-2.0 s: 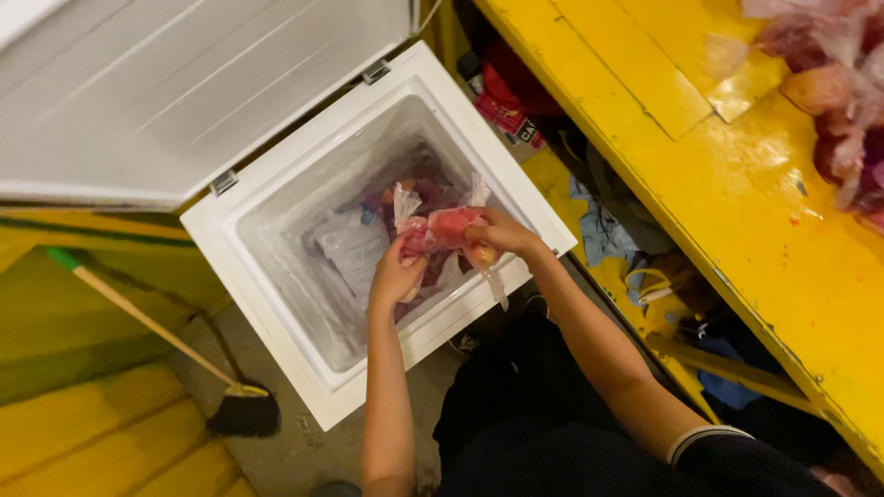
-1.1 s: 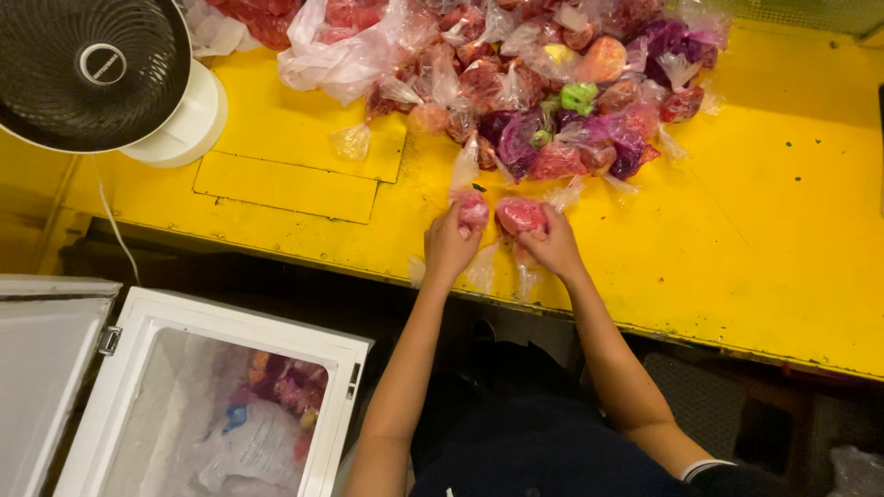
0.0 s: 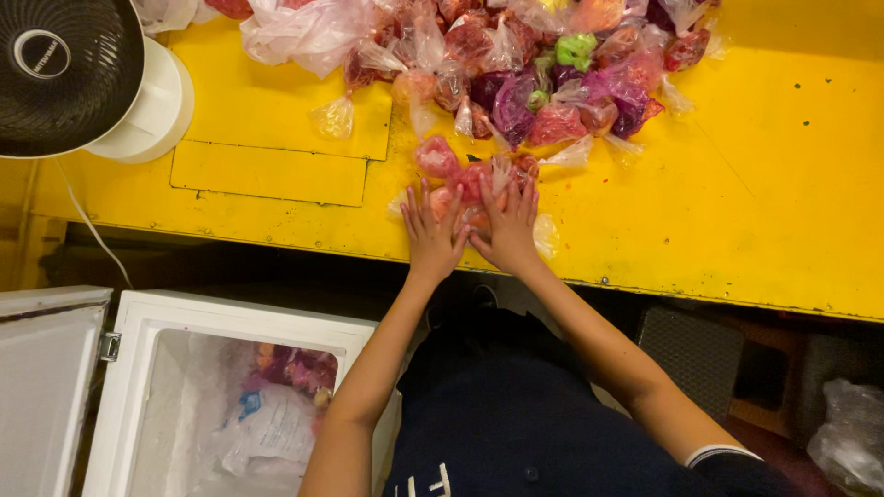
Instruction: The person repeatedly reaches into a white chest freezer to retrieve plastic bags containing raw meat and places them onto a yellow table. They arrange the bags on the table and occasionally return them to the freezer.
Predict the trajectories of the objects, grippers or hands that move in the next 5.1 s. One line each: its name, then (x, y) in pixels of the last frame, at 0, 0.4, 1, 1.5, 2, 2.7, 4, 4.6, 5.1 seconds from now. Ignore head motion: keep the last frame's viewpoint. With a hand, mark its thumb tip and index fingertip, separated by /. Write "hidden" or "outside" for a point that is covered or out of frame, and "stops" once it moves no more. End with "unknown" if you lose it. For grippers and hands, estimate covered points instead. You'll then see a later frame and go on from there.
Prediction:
bunch of pink meat bags: (467, 179) (452, 145) (457, 143) (446, 124) (433, 117) (432, 106) (423, 112) stops
left hand: (468, 225)/(459, 189) (449, 174)/(440, 136) (472, 201)/(458, 158) (444, 167)/(437, 132) (446, 173)/(437, 134) (458, 168)/(448, 124) (410, 330)/(379, 309) (349, 443)/(310, 439) outside
right hand: (467, 234)/(483, 179) (445, 183)/(454, 126) (471, 193)/(474, 153) (445, 161)/(447, 127) (456, 162)/(452, 125) (453, 168)/(452, 123) (420, 335)/(389, 300) (358, 435)/(315, 421) outside

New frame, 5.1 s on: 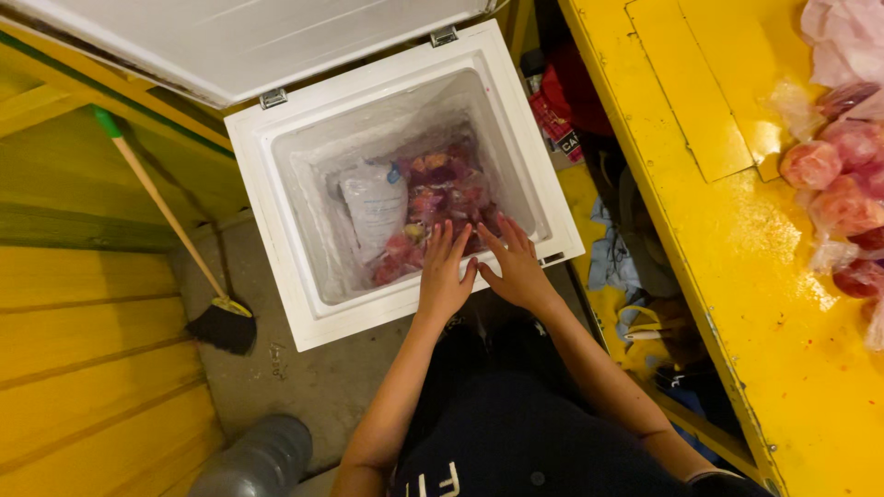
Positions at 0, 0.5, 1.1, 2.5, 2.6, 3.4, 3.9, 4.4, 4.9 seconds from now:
bunch of dark red meat bags: hidden hidden (447, 233) (450, 252) (450, 252) (440, 239) (443, 229) (493, 234) (679, 281)
left hand: (475, 259)/(468, 223) (454, 263)/(448, 232) (438, 242)/(433, 228) (443, 256)/(434, 239) (443, 255)/(434, 239) (431, 247)/(419, 230) (439, 249)/(424, 215) (475, 247)/(476, 206) (653, 278)/(688, 247)
right hand: (481, 266)/(479, 224) (467, 267)/(466, 232) (459, 230)/(451, 206) (453, 240)/(448, 233) (452, 240)/(451, 233) (447, 235)/(436, 224) (457, 228)/(456, 217) (509, 245)/(515, 226) (688, 297)/(712, 282)

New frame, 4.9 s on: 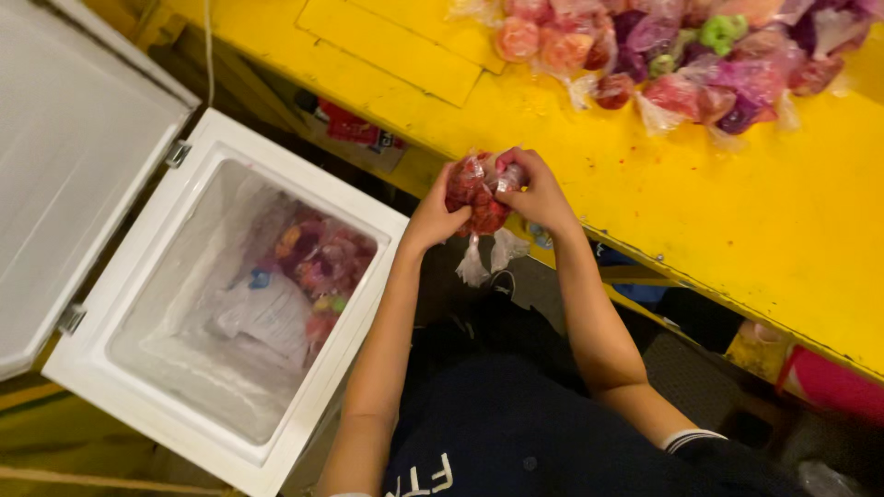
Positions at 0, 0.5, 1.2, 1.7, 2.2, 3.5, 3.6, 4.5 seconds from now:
bunch of dark red meat bags: (483, 191) (622, 171) (637, 172) (626, 158) (627, 134) (621, 121) stops
left hand: (469, 206)/(465, 160) (613, 172)/(619, 128) (631, 190)/(645, 131) (623, 196)/(636, 143) (636, 165)/(648, 114) (624, 180)/(641, 139) (619, 186)/(634, 146) (608, 190)/(616, 153)
right hand: (500, 196)/(503, 169) (655, 172)/(675, 154) (663, 197)/(730, 166) (626, 171)/(658, 138) (633, 142)/(667, 106) (630, 182)/(656, 143) (623, 191)/(648, 155) (610, 195)/(632, 161)

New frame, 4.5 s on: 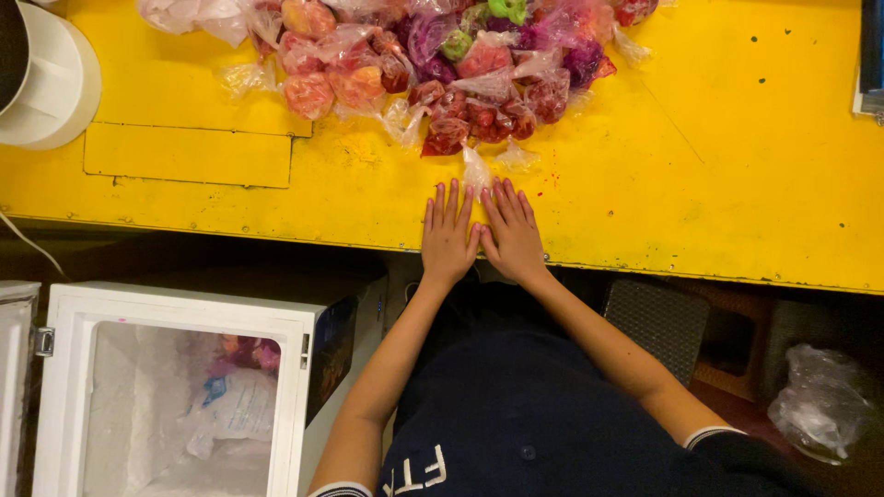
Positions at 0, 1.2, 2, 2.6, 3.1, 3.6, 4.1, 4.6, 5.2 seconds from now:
left hand: (479, 223)/(468, 187) (476, 224)/(466, 188) (470, 236)/(460, 200) (305, 353)/(271, 338) outside (281, 432)/(275, 427) (273, 400)/(253, 400) (285, 393)/(272, 394) (271, 412)/(265, 416)
right hand: (482, 228)/(486, 188) (480, 228)/(483, 189) (469, 237)/(477, 194) (319, 334)/(276, 312) (236, 491)/(181, 495) (281, 427)/(268, 423) (280, 387)/(254, 382) (279, 388)/(256, 383) (286, 406)/(270, 403)

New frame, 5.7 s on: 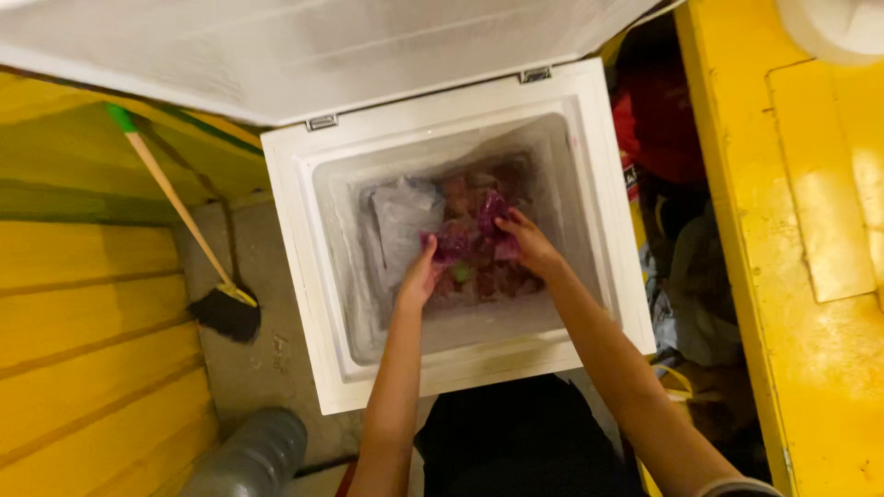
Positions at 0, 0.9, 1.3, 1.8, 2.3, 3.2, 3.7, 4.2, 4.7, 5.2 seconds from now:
purple meat bag: (450, 243) (727, 326) (871, 406) outside outside outside stops
purple meat bag: (495, 221) (795, 373) outside outside outside outside stops
left hand: (434, 239)/(446, 235) (721, 336)/(735, 339) outside/(867, 408) outside outside (586, 328)/(589, 305) (479, 280)/(474, 264) (487, 257)/(481, 242) (489, 251)/(480, 233) (511, 263)/(500, 236)
right hand: (498, 227)/(495, 213) (823, 422)/(823, 380) outside outside outside (625, 343)/(635, 311) (510, 273)/(507, 253) (508, 241)/(503, 223) (503, 238)/(510, 239) (509, 237)/(501, 246)

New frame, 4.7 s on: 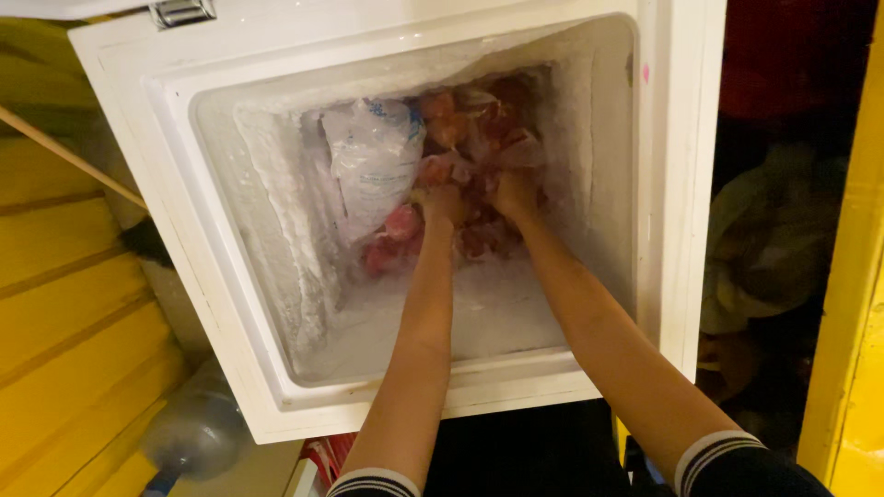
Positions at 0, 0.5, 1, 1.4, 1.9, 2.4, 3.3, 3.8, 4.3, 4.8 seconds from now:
small clear bag of red meat: (483, 186) (483, 226) (602, 344) (747, 422) outside outside outside outside stops
left hand: (466, 197)/(453, 171) (494, 238)/(479, 196) (571, 345)/(573, 298) (711, 404)/(718, 365) (869, 486)/(883, 451) outside outside outside (701, 394)/(696, 340) (569, 380)/(552, 335)
right hand: (485, 183)/(494, 183) (491, 205)/(479, 218) (659, 334)/(643, 300) (762, 446)/(786, 414) outside outside outside outside (718, 412)/(789, 374) (598, 392)/(620, 342)

